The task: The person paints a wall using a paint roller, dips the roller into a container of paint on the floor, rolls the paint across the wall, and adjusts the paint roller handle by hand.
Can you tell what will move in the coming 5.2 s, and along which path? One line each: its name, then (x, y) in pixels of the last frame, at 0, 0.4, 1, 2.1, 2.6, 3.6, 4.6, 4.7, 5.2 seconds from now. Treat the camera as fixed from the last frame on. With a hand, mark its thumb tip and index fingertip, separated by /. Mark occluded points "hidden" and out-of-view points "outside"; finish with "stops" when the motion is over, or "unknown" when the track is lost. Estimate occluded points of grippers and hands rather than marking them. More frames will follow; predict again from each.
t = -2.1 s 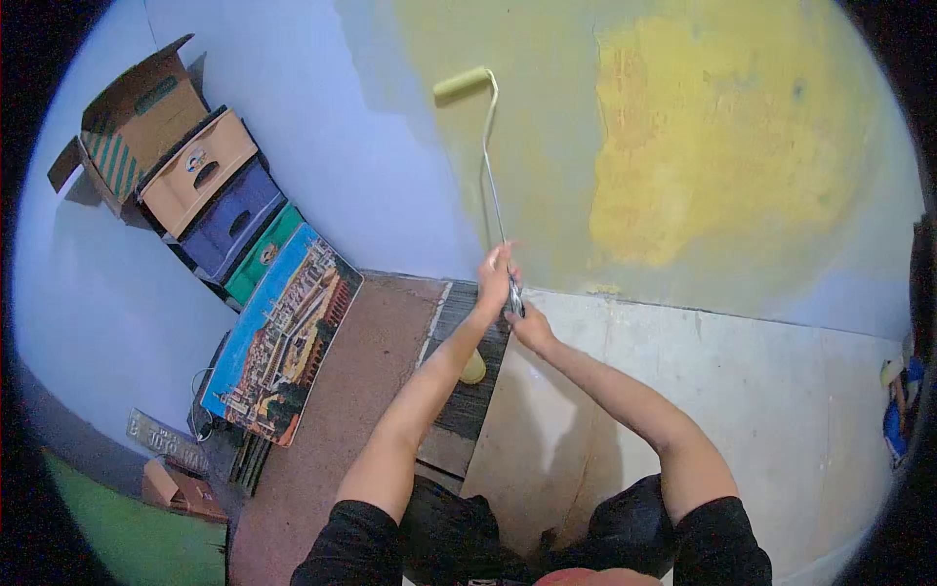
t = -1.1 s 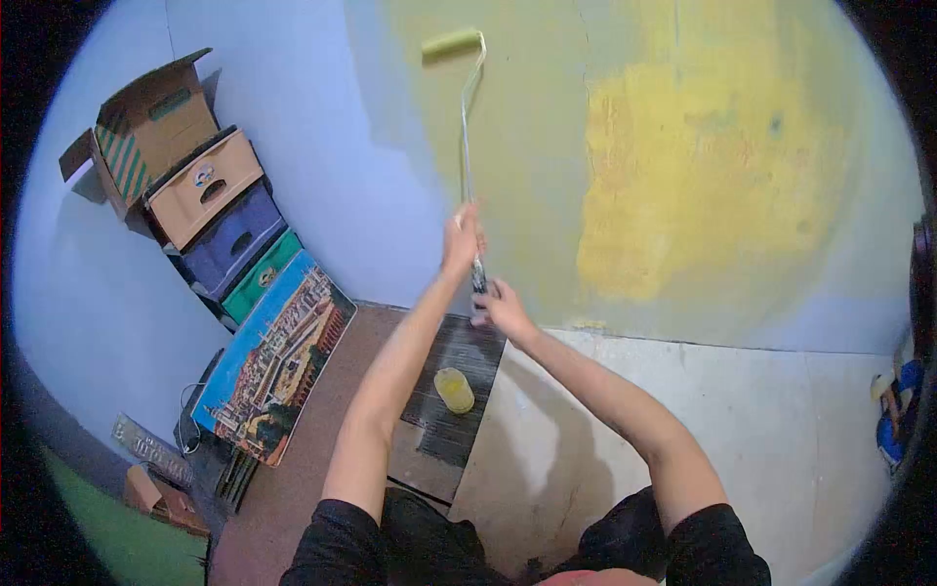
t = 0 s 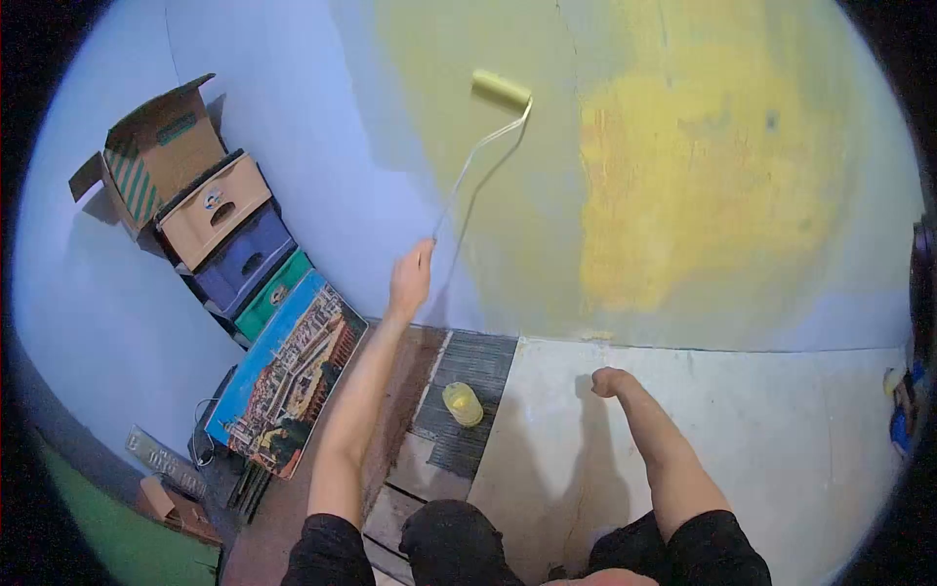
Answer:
long-handled paint roller: (458, 183) (518, 158) (530, 280) (573, 256) (544, 220) (534, 259) (553, 261) (560, 281) (563, 281)
left hand: (429, 248)/(431, 244) (506, 226)/(505, 228) (524, 362)/(523, 359) (594, 329)/(594, 333) (565, 295)/(566, 297) (541, 330)/(540, 333) (547, 335)/(547, 333) (556, 354)/(557, 353) (564, 351)/(564, 359)
right hand: (595, 390)/(599, 387) (597, 398)/(599, 394) (626, 403)/(629, 400) (618, 406)/(618, 404) stops

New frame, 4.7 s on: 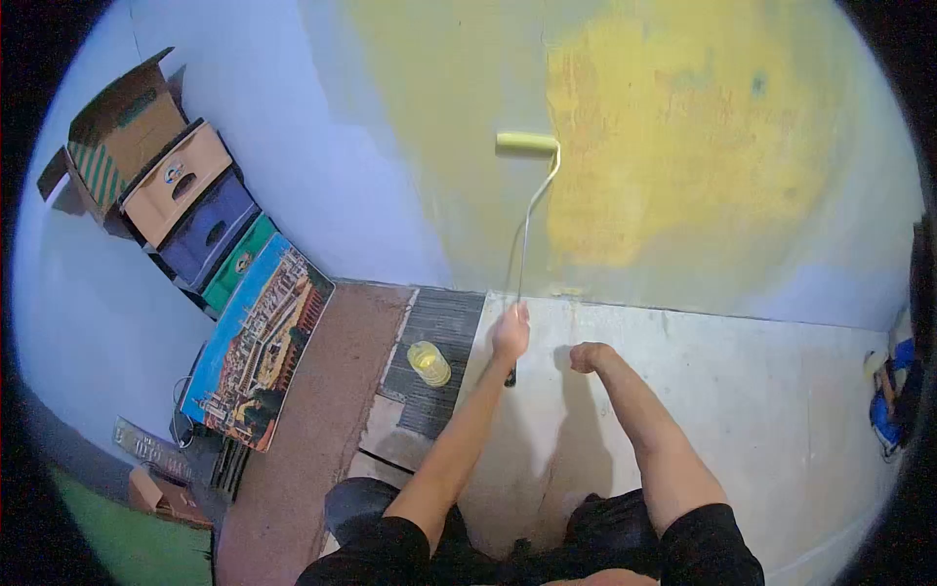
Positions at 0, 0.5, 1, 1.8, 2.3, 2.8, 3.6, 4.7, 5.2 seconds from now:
long-handled paint roller: (526, 234) (528, 235) outside (512, 241) (481, 206) outside outside (334, 43) (432, 228)
left hand: (521, 311)/(523, 309) (529, 308)/(530, 316) outside (515, 311)/(514, 317) (484, 284)/(481, 282) (442, 23)/(458, 46) (318, 28)/(334, 22) (337, 99)/(353, 97) (442, 298)/(453, 297)
right hand: (579, 368)/(580, 365) (582, 366)/(585, 365) (578, 368)/(579, 364) (588, 373)/(589, 371) (591, 375)/(591, 370) (549, 338)/(551, 342) (560, 367)/(567, 365) (568, 371)/(572, 371) (569, 376)/(571, 370)

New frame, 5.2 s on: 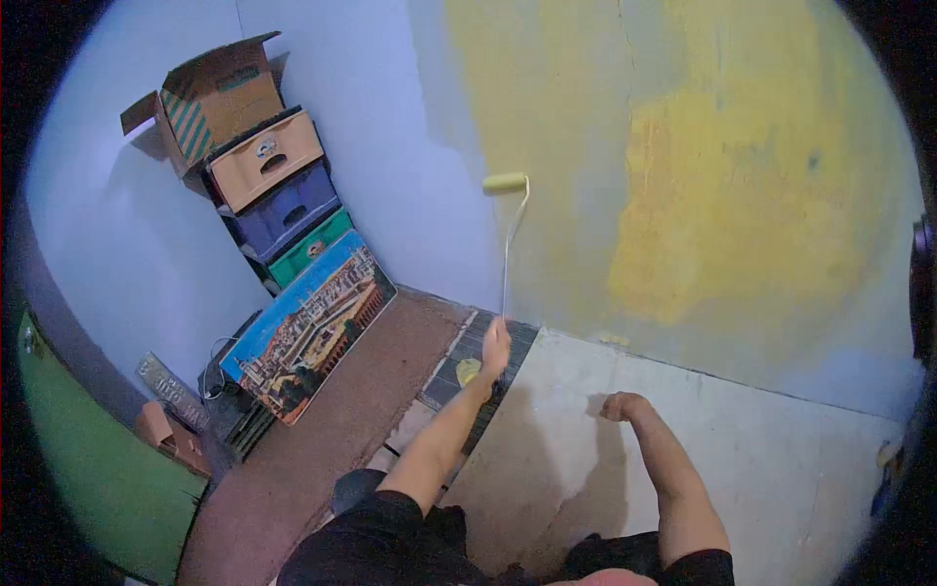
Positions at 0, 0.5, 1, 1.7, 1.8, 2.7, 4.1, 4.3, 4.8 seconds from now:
long-handled paint roller: (507, 256) (472, 130) (503, 226) (527, 313) (522, 300) (460, 198) (538, 397) (517, 418) (489, 407)
clear plastic container of yellow paint: (468, 372) (468, 372) (468, 372) (468, 372) (468, 372) (468, 372) (461, 369) (461, 367) (459, 345)
left hand: (503, 322)/(512, 323) (470, 200)/(481, 198) (505, 298)/(511, 299) (521, 377)/(525, 381) (523, 371)/(528, 376) (498, 292)/(498, 291) (463, 392)/(467, 356) (466, 388)/(471, 360) (460, 364)/(457, 337)
right hand: (601, 417)/(604, 412) (606, 417)/(608, 417) (601, 416)/(606, 415) (546, 425)/(544, 410) (528, 428)/(529, 411) (489, 333)/(492, 329) (542, 490)/(550, 501) (529, 512)/(537, 519) (506, 483)/(516, 492)

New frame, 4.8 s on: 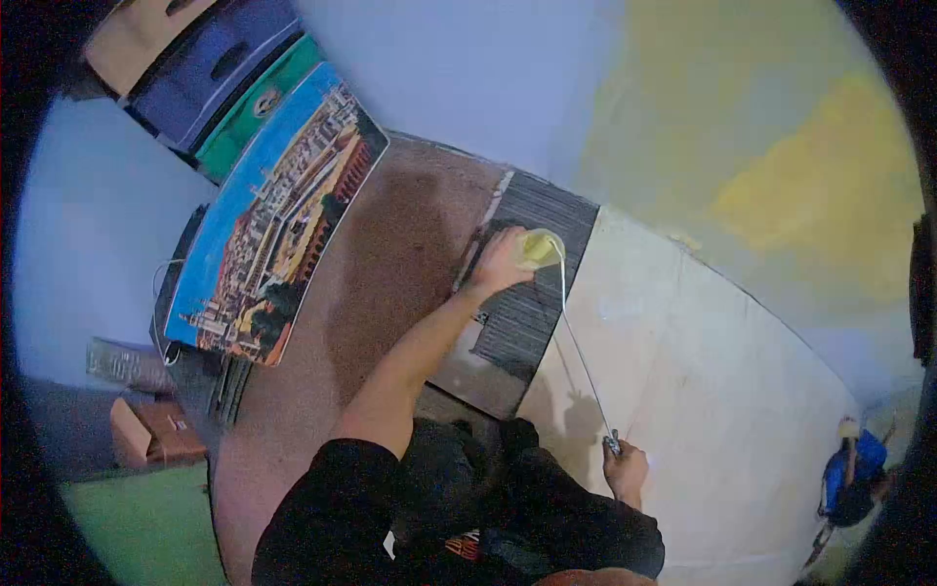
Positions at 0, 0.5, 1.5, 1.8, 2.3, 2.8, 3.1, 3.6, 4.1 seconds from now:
long-handled paint roller: (571, 334) (550, 308) (481, 244) (455, 232) (436, 240) (439, 252) (442, 252) (458, 259) (481, 261)
clear plastic container of yellow paint: (537, 249) (502, 206) (467, 169) (463, 164) (455, 167) (444, 168) (432, 164) (445, 179) (440, 176)
left hand: (530, 272)/(523, 230) (493, 231)/(490, 191) (464, 189)/(451, 158) (460, 180)/(449, 146) (454, 188)/(440, 153) (444, 189)/(428, 155) (437, 185)/(417, 156) (455, 203)/(442, 168) (454, 198)/(437, 163)
right hand: (607, 444)/(614, 450) (593, 419)/(601, 417) (496, 343)/(498, 367) (457, 335)/(460, 356) (427, 342)/(426, 367) (440, 356)/(442, 378) (454, 375)/(461, 384) (474, 387)/(487, 391) (505, 394)/(515, 398)

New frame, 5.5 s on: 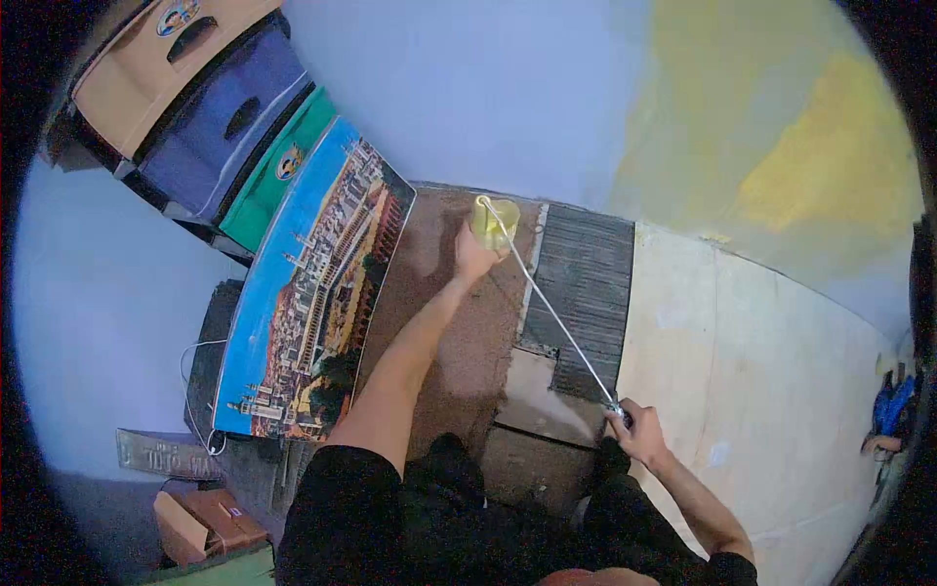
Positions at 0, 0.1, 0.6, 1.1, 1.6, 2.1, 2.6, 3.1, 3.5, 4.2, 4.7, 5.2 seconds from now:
long-handled paint roller: (542, 296) (546, 289) (547, 297) (538, 279) (509, 277) (494, 298) (497, 309) (538, 185) hidden hidden hidden hidden
clear plastic container of yellow paint: (495, 224) (496, 224) (485, 217) (464, 219) (444, 229) (440, 240) (437, 247) stops
left hand: (507, 244)/(478, 212) (512, 245)/(484, 210) (500, 236)/(471, 209) (488, 233)/(454, 205) (460, 239)/(434, 217) (450, 248)/(435, 233) (455, 261)/(432, 234) (423, 284)/(414, 279) (457, 297)/(451, 301) (479, 326)/(476, 338) (467, 333)/(465, 350) (441, 305)/(458, 331)
right hand: (612, 416)/(621, 416) (612, 409)/(621, 411) (623, 414)/(633, 418) (608, 394)/(620, 399) (587, 398)/(600, 398) (576, 400)/(585, 390) (578, 405)/(592, 394) (605, 365)/(611, 365) (703, 41)/(690, 72) unknown

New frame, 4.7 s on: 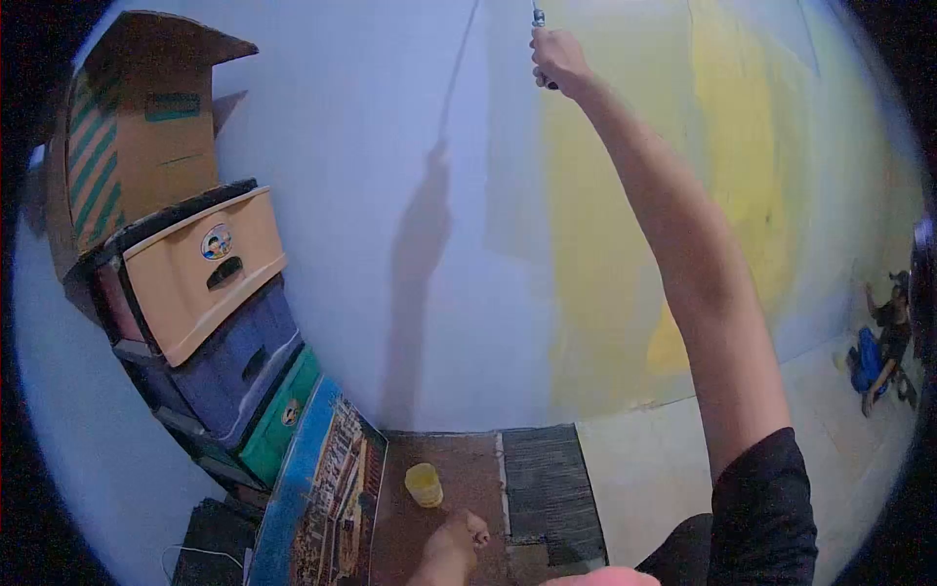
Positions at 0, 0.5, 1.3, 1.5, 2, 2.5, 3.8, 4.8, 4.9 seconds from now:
long-handled paint roller: (537, 15) (555, 80) (543, 367) (545, 264) (541, 102) (520, 247) (532, 294) (549, 317) (562, 292)
left hand: (483, 527)/(484, 539) (460, 513)/(476, 527) (463, 532)/(463, 541) (462, 533)/(461, 541) (467, 534)/(463, 538) stops
right hand: (533, 31)/(531, 52) (560, 141)/(561, 159) (548, 461)/(554, 460) (545, 375)/(547, 379) (529, 129)/(525, 161) (510, 345)/(507, 374) (543, 397)/(546, 398) (515, 428)/(519, 430) (533, 397)/(542, 392)

